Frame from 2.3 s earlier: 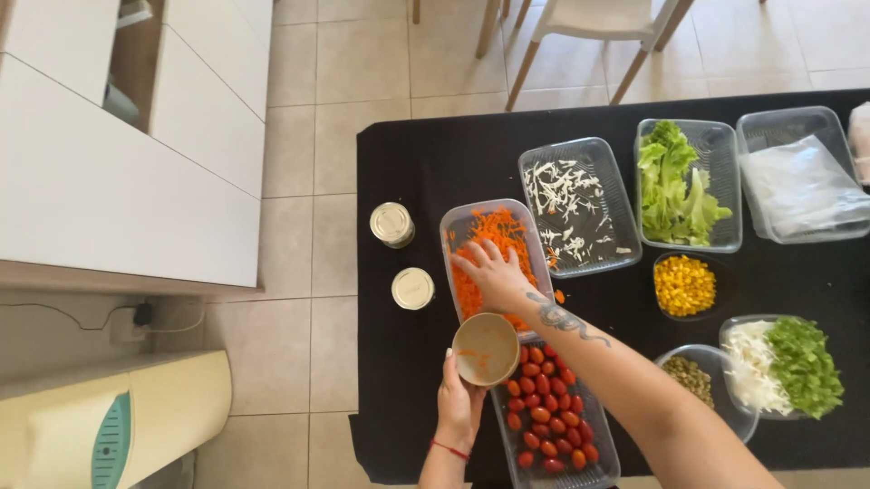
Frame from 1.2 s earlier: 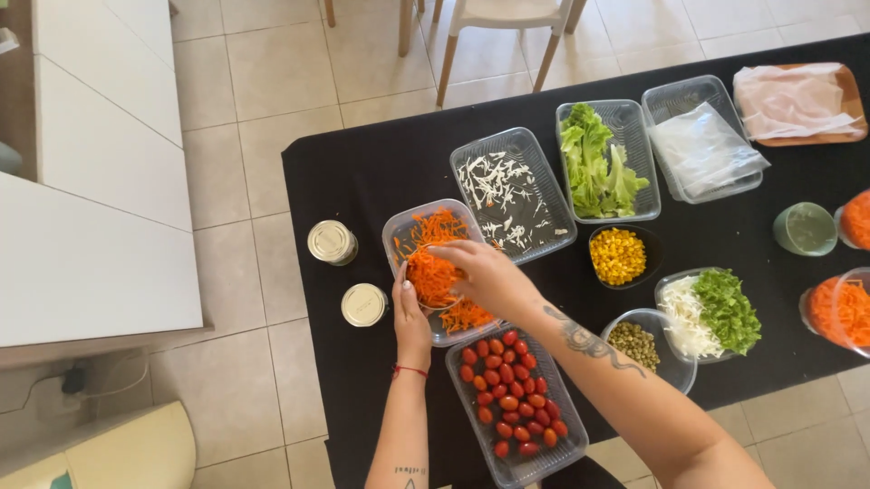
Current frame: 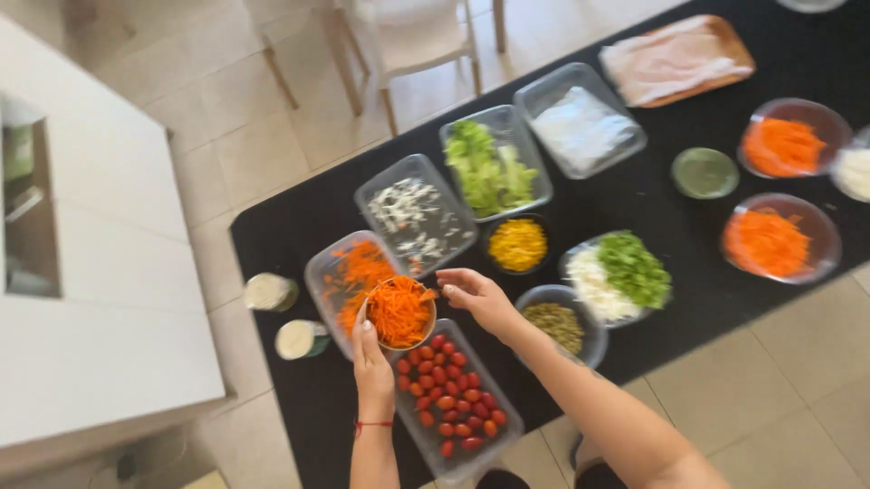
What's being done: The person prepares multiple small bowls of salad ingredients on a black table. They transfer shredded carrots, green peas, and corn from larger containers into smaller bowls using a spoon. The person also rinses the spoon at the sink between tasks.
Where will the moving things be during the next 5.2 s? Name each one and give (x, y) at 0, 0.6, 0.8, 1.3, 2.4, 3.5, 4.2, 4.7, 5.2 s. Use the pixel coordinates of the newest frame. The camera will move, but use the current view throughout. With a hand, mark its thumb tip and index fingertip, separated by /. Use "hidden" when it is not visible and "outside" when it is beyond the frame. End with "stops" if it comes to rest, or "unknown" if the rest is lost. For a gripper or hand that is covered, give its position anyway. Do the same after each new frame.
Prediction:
small beige cup: (400, 315) outside outside outside outside outside outside outside outside
portion of shredded carrot: (400, 311) outside outside outside outside outside outside outside outside
left hand: (363, 326)/(365, 305) outside outside outside outside/(852, 175) outside outside outside outside
right hand: (445, 290)/(438, 277) outside outside outside outside outside outside outside outside

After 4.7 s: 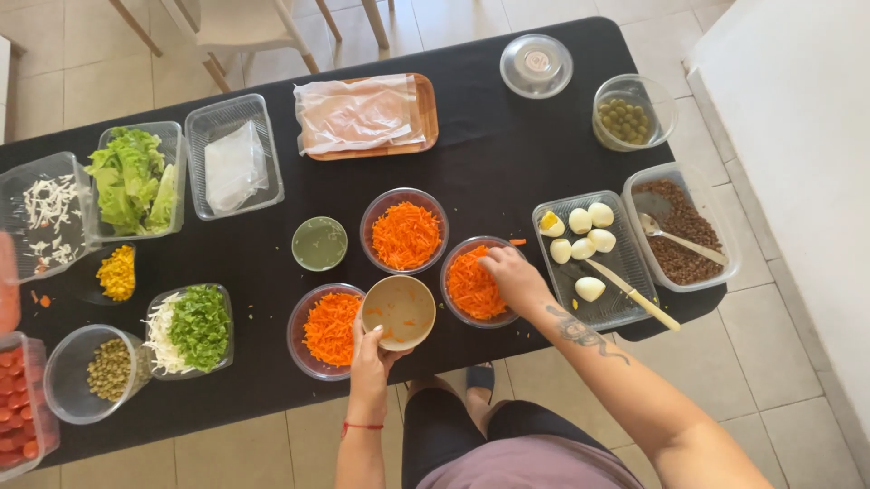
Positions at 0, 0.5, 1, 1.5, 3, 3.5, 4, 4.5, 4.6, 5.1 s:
small beige cup: (398, 312) (397, 313) (397, 320) (388, 325) (350, 371) (270, 294) stops
left hand: (376, 332)/(367, 302) (376, 332)/(367, 303) (376, 339)/(364, 309) (367, 347)/(357, 317) (327, 394)/(318, 368) (258, 308)/(262, 301) (265, 362)/(262, 351) (182, 440)/(195, 432) (141, 459)/(156, 449) outside
right hand: (504, 277)/(480, 261) (477, 316)/(463, 308) (492, 276)/(474, 264) (513, 291)/(473, 273) (479, 311)/(479, 305) (472, 295)/(465, 278) (469, 306)/(457, 282) (300, 283)/(307, 274) (224, 316)/(222, 304) (120, 387)/(130, 389)

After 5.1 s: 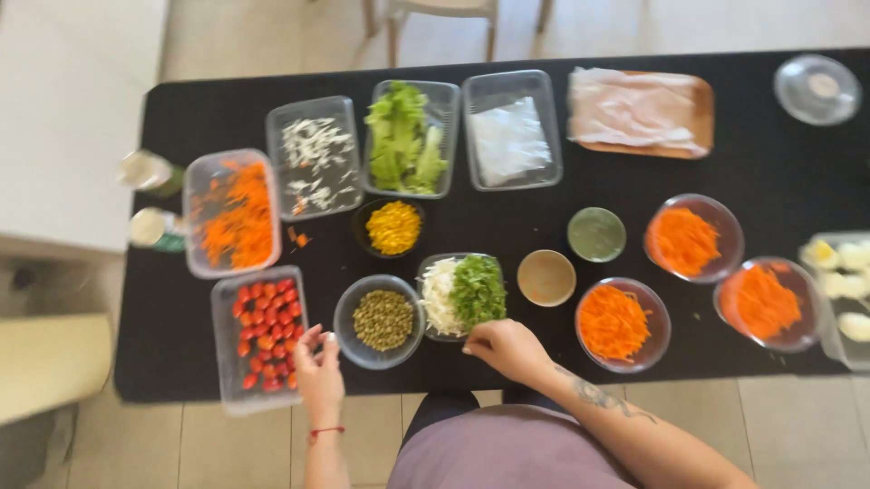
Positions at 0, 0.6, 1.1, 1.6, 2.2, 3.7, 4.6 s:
small beige cup: (545, 277) (545, 269) outside outside outside outside outside
left hand: (328, 340)/(319, 330) (374, 338)/(376, 327) outside outside outside outside outside
right hand: (467, 348)/(473, 351) (545, 298)/(533, 296) outside outside outside outside outside

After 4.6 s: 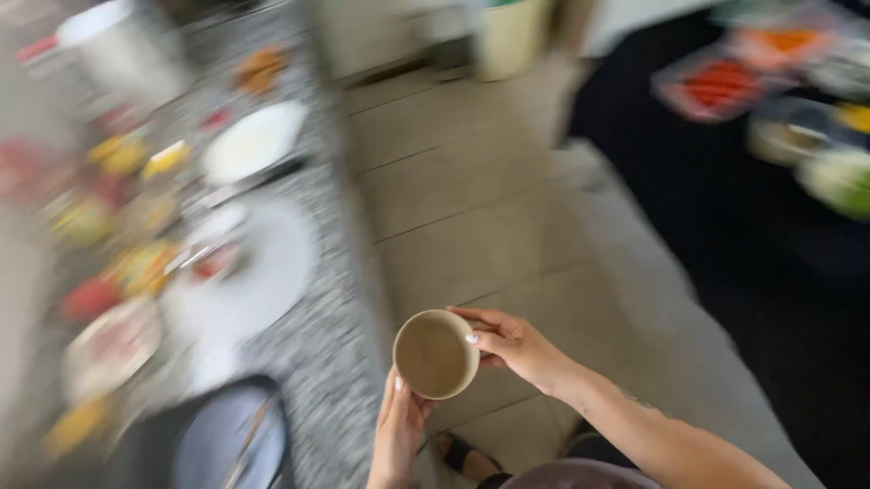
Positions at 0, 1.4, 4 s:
small beige cup: (436, 353) (778, 56) hidden
left hand: (403, 380)/(411, 349) (767, 34)/(764, 53) unknown
right hand: (472, 337)/(449, 311) (775, 129)/(817, 105) outside

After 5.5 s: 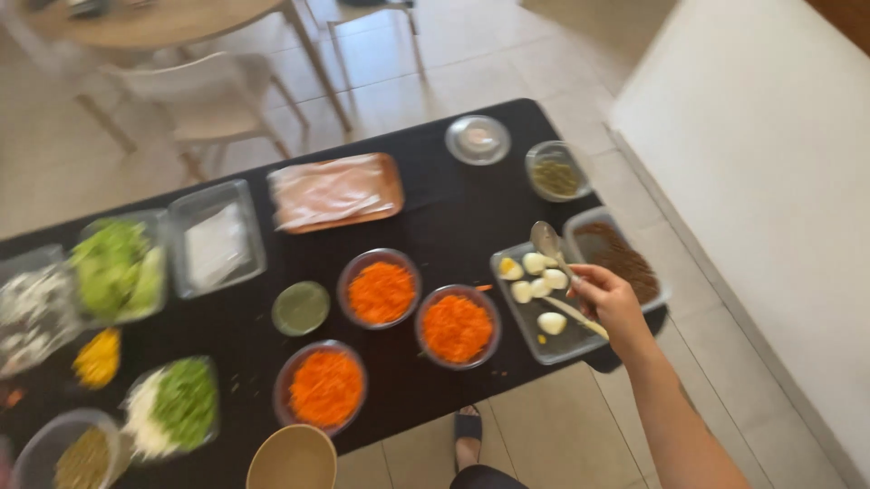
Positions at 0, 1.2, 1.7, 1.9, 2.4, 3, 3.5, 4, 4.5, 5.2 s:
small beige cup: (292, 462) outside (41, 424) (24, 424) stops
metal spoon: (559, 258) outside outside outside outside outside hidden hidden hidden outside
left hand: outside outside (2, 438)/(12, 418) outside outside unknown
right hand: (575, 282)/(570, 268) outside outside outside outside outside unknown

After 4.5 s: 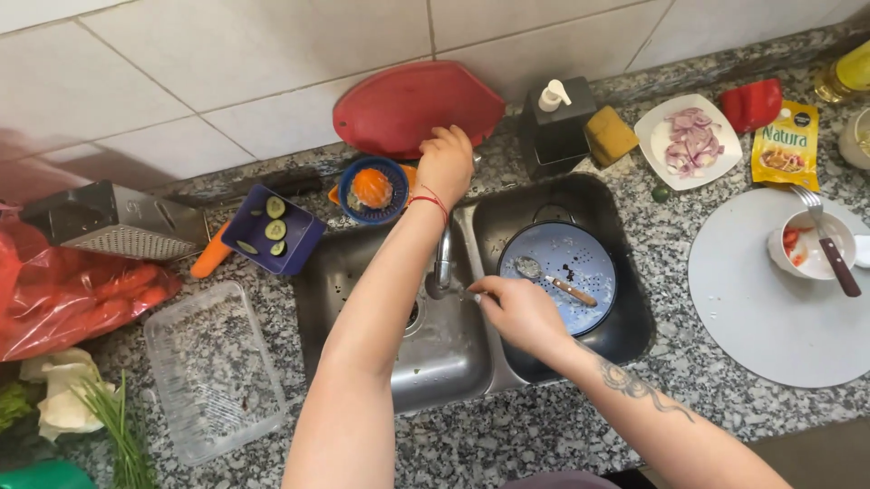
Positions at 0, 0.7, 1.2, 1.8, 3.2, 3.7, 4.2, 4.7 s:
metal spoon: (462, 292) (480, 340) outside outside outside outside outside outside
chrome faucet: (444, 238) (446, 235) (550, 310) hidden hidden hidden hidden hidden
left hand: (460, 152)/(454, 127) (461, 178)/(472, 165) (711, 405)/(741, 405) outside outside outside outside outside
right hand: (484, 295)/(472, 288) (517, 363)/(490, 336) outside outside outside outside outside outside

